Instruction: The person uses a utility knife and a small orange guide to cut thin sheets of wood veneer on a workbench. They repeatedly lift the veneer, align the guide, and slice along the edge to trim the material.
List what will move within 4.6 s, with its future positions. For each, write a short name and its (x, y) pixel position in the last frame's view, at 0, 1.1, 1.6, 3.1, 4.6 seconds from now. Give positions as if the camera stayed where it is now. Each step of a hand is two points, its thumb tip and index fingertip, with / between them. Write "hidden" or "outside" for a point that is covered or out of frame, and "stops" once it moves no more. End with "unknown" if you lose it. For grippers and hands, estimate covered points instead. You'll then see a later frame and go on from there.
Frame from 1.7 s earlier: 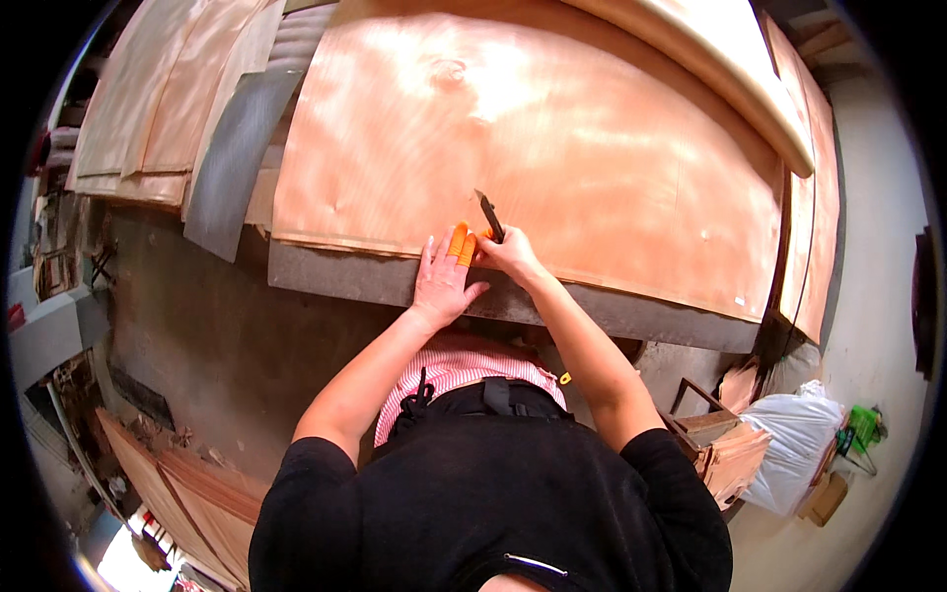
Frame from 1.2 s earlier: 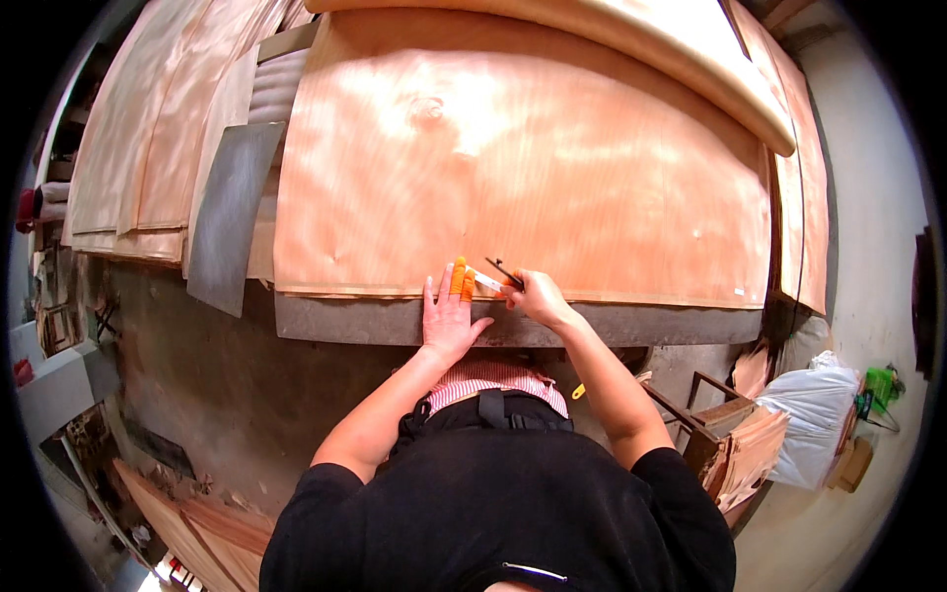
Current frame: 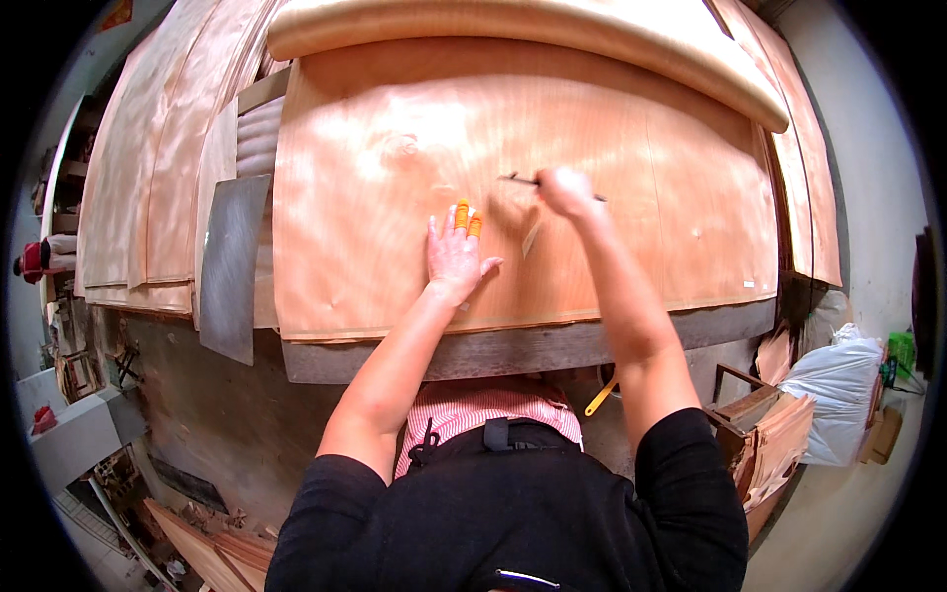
black utility knife: (545, 184) (695, 432) (686, 442) (561, 381) (545, 391)
short white tape strip: (530, 237) (640, 448) (641, 456) (583, 354) (504, 378)
thin wood veneer sheet: (547, 21) (547, 21) (547, 21) outside (485, 55)
right hand: (538, 191)/(543, 194) (689, 430)/(677, 432) (677, 434)/(664, 436) (588, 364)/(580, 354) (515, 399)/(498, 385)

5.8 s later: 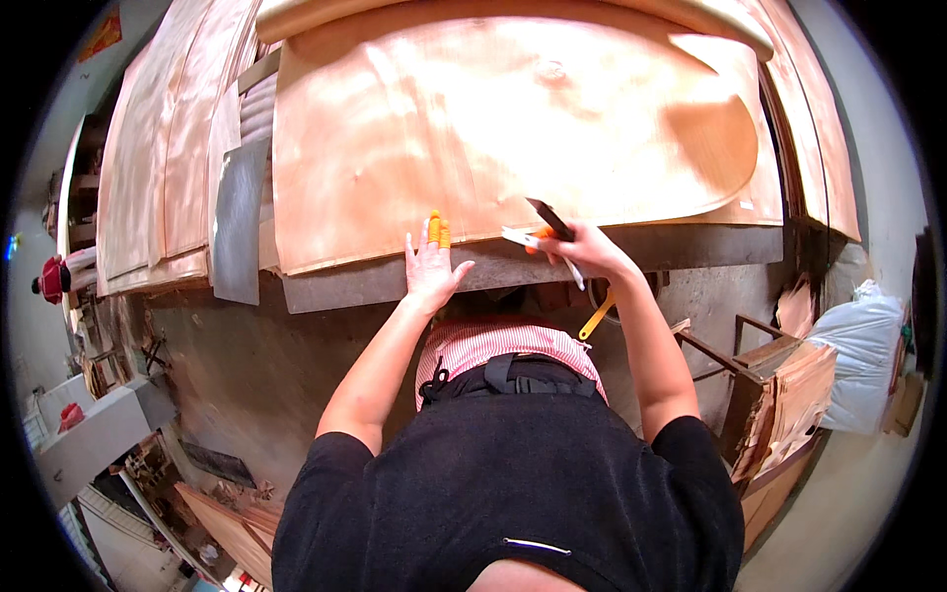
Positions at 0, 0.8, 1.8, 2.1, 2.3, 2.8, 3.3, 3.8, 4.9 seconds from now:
black utility knife: (553, 222) (500, 192) (504, 206) (512, 201) (540, 177) (691, 220) (689, 326) (703, 354) (791, 329)
short white tape strip: (524, 238) (540, 241) (505, 254) (537, 244) (561, 219) (663, 250) (675, 319) (686, 351) (781, 326)
thin wood veneer sheet: (503, 133) (494, 135) (494, 135) (494, 135) (494, 135) (545, 138) (583, 154) (583, 154) (584, 111)
left hand: (471, 264)/(442, 224) (506, 259)/(479, 217) (512, 262)/(483, 221) (509, 264)/(484, 219) (509, 262)/(487, 218) (493, 261)/(473, 222) (546, 296)/(534, 258) (516, 364)/(497, 337) (702, 238)/(686, 211)
right hand: (541, 245)/(537, 248) (497, 213)/(507, 219) (507, 224)/(515, 221) (517, 209)/(525, 204) (543, 190)/(546, 191) (678, 215)/(668, 213) (680, 316)/(672, 313) (694, 358)/(684, 358) (785, 334)/(780, 330)

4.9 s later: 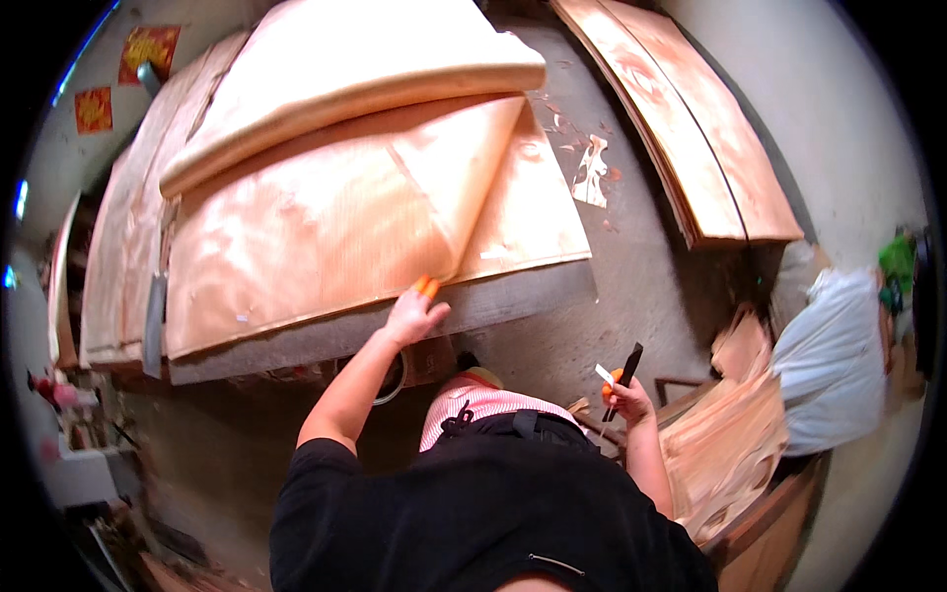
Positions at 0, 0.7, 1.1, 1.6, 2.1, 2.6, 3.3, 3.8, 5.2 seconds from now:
black utility knife: (626, 377) (427, 258) (354, 268) (360, 266) (363, 232) (351, 283) (432, 230) (560, 241) (601, 224)
short white tape strip: (607, 379) (412, 279) (344, 283) (354, 284) (356, 257) (343, 299) (417, 245) (541, 239) (586, 214)
thin wood veneer sheet: (348, 222) (360, 238) (368, 248) stops
thin wood veneer sheet: (363, 67) (363, 67) (363, 67) (363, 67) (363, 67) (363, 67) (363, 67) (363, 67) (381, 103)
left hand: (444, 306)/(431, 284) (348, 295)/(312, 293) (345, 304)/(325, 300) (350, 297)/(342, 289) (341, 302)/(329, 297) (355, 312)/(330, 304) (357, 312)/(336, 305) (353, 243)/(339, 243) (478, 103)/(458, 93)
right hand: (614, 387)/(608, 384) (421, 273)/(424, 282) (347, 283)/(351, 287) (358, 282)/(367, 284) (364, 250)/(374, 252) (353, 297)/(362, 297) (427, 243)/(433, 251) (550, 242)/(549, 252) (592, 217)/(586, 221)

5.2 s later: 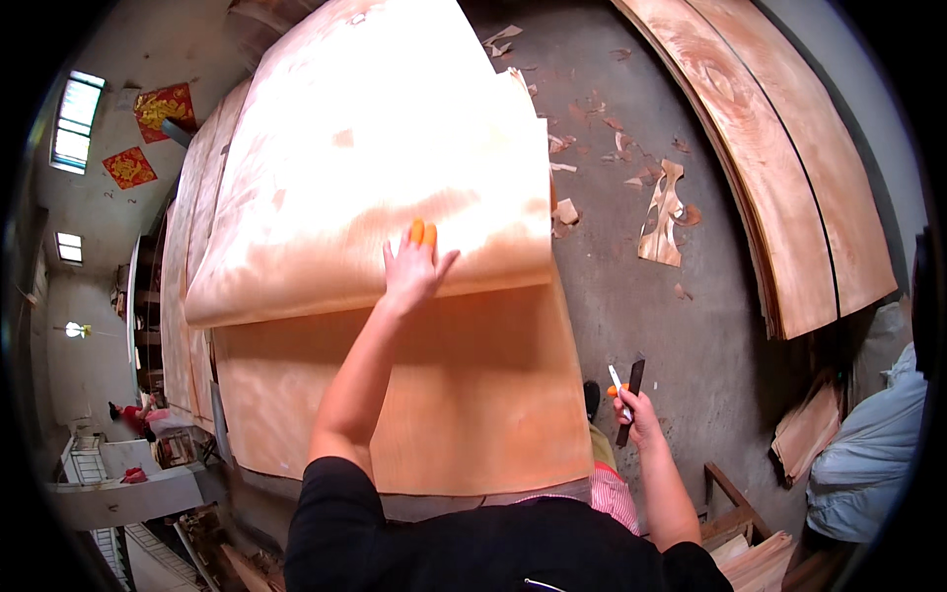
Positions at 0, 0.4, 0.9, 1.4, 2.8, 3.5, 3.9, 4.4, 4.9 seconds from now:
black utility knife: (632, 400) (631, 404) (649, 403) (651, 383) (499, 445) (496, 408) (493, 400) (513, 373) (573, 467)
short white tape strip: (617, 382) (616, 387) (636, 381) (633, 359) (495, 465) (480, 419) (492, 404) (507, 384) (497, 447)
thin wood veneer sheet: (377, 192) (378, 277) (337, 326) (322, 430) (393, 384) stops
left hand: (456, 255)/(430, 233) (470, 333)/(451, 318) (485, 400)/(463, 367) (461, 543)/(460, 511) (511, 487)/(483, 460) (497, 481)/(475, 458) (503, 445)/(478, 420) (511, 441)/(491, 421) (455, 483)/(430, 460)
right hand: (622, 390)/(614, 392) (624, 393)/(615, 396) (642, 387)/(635, 388) (642, 367)/(633, 367) (497, 464)/(504, 463) (491, 423)/(493, 425) (491, 416)/(502, 416) (506, 389)/(514, 389) (559, 464)/(558, 464)

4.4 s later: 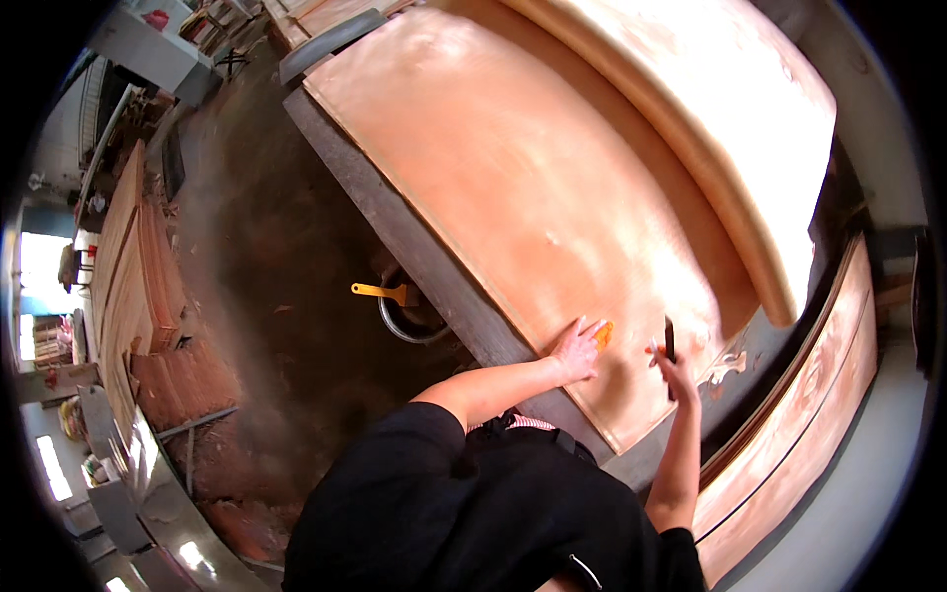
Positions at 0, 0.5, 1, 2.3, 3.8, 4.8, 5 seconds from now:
black utility knife: (669, 349) (611, 439) (540, 413) (439, 233) (439, 96) (420, 291) (415, 340)
short white tape strip: (654, 348) (598, 371) (535, 393) (420, 228) hidden hidden hidden
left hand: (594, 375)/(594, 345) (527, 353)/(536, 315) (421, 368)/(418, 338) (326, 189)/(330, 180) (370, 168)/(380, 131) (357, 108)/(362, 110) (336, 191)/(342, 191)
right hand: (654, 351)/(649, 355) (606, 427)/(600, 425) (534, 399)/(528, 398) (422, 235)/(423, 233) (424, 105)/(434, 110) (406, 287)/(405, 283) (403, 339)/(403, 335)

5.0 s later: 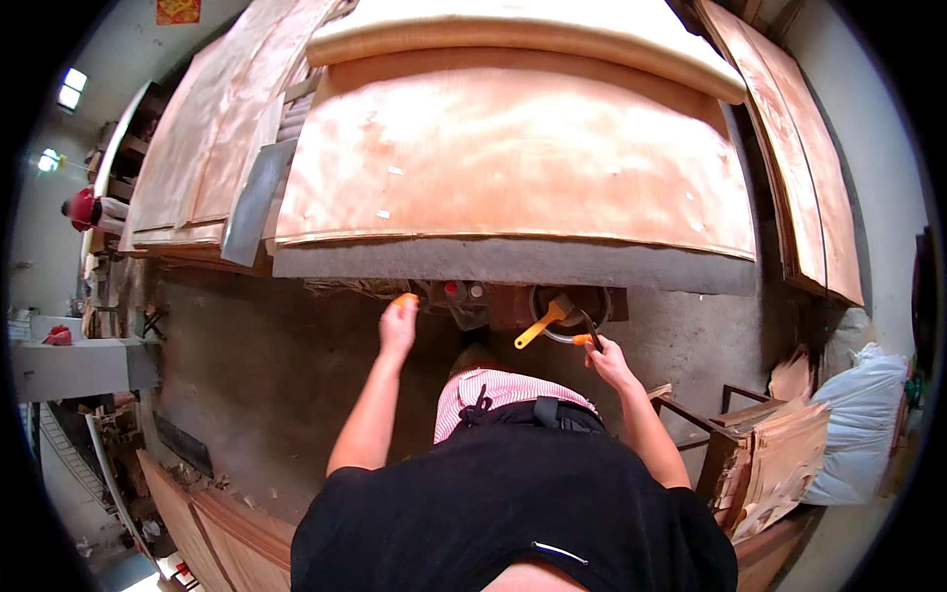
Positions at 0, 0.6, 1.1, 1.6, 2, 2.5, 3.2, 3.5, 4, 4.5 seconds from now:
black utility knife: (593, 334) (697, 383) (757, 368) (768, 305) (768, 275) (764, 256) (793, 126) (844, 173) (834, 197) (810, 231)
long white tape ribbon: hidden hidden hidden hidden hidden outside (737, 54) (811, 86) (807, 73) (786, 32)
left hand: (411, 301)/(410, 298) (604, 348)/(594, 336) (736, 187)/(728, 177) outside unknown
right hand: (586, 343)/(580, 343) (689, 380)/(680, 376) (753, 360)/(747, 363) (763, 302)/(757, 302) (764, 273)/(759, 275) (760, 255)/(755, 255) (792, 127)/(779, 122) (833, 164)/(827, 169) (822, 182)/(814, 185) (797, 233)/(794, 239)

